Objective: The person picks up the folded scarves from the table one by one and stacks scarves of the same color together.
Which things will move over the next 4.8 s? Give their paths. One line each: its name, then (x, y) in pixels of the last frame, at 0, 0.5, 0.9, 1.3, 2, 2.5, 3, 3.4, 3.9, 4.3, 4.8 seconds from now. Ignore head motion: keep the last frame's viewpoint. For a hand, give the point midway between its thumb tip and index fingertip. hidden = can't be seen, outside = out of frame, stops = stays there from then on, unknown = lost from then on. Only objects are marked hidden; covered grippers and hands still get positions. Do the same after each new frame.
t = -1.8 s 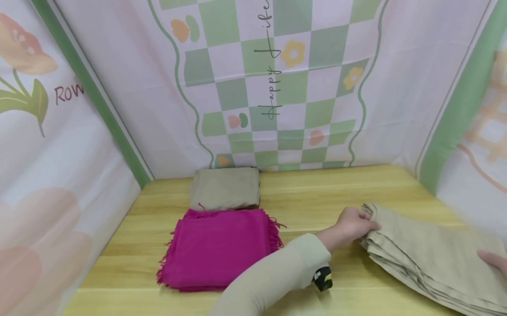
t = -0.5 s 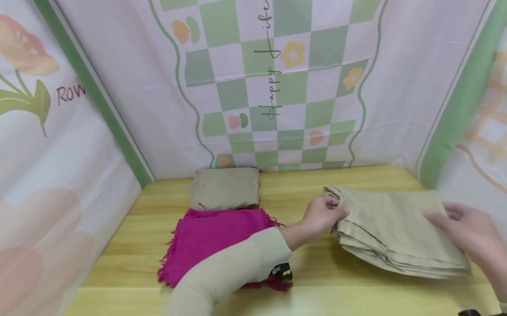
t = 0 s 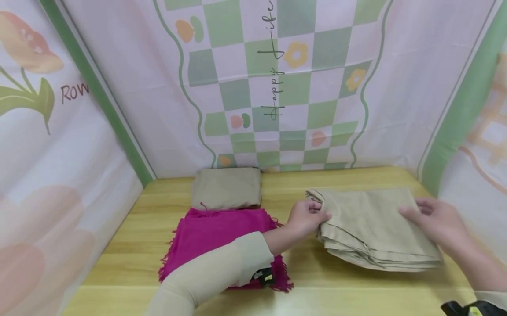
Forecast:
large folded beige scarf: (372, 227) (360, 233) (355, 238) (355, 241) (354, 243) stops
left hand: (338, 213) (326, 221) (321, 227) (319, 231) (315, 237) (314, 242) (312, 241) (312, 242) (312, 240) (302, 226) (252, 196)
right hand: (420, 204) (402, 209) (397, 213) (397, 216) (399, 220) (401, 223) (401, 224) (401, 224) (401, 221) (391, 207) (349, 196)

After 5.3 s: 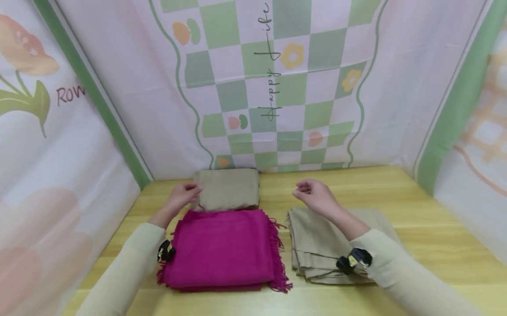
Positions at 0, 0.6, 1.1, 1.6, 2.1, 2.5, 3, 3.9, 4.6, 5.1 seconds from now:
left hand: (211, 187) (201, 197) (202, 198) (208, 201) (211, 204) (212, 203) (211, 200) (211, 192) (210, 182) (214, 178)
right hand: (306, 189) (271, 191) (264, 195) (263, 197) (263, 199) (262, 199) (260, 197) (258, 188) (257, 180) (262, 174)

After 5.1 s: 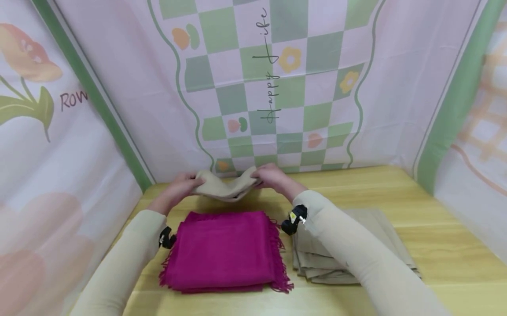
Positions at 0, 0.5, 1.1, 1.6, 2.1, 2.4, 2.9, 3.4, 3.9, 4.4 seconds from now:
small folded beige scarf: (227, 187) (237, 184) (255, 181) (278, 180) (305, 183) (320, 186) (341, 196) (350, 208) (353, 217) hidden
left hand: (215, 180) (224, 177) (241, 174) (261, 174) (286, 174) (300, 177) (318, 185) (328, 198) (329, 212) unknown
right hand: (262, 176) (273, 172) (292, 170) (316, 169) (343, 172) (358, 176) (382, 187) (390, 201) (395, 214) unknown

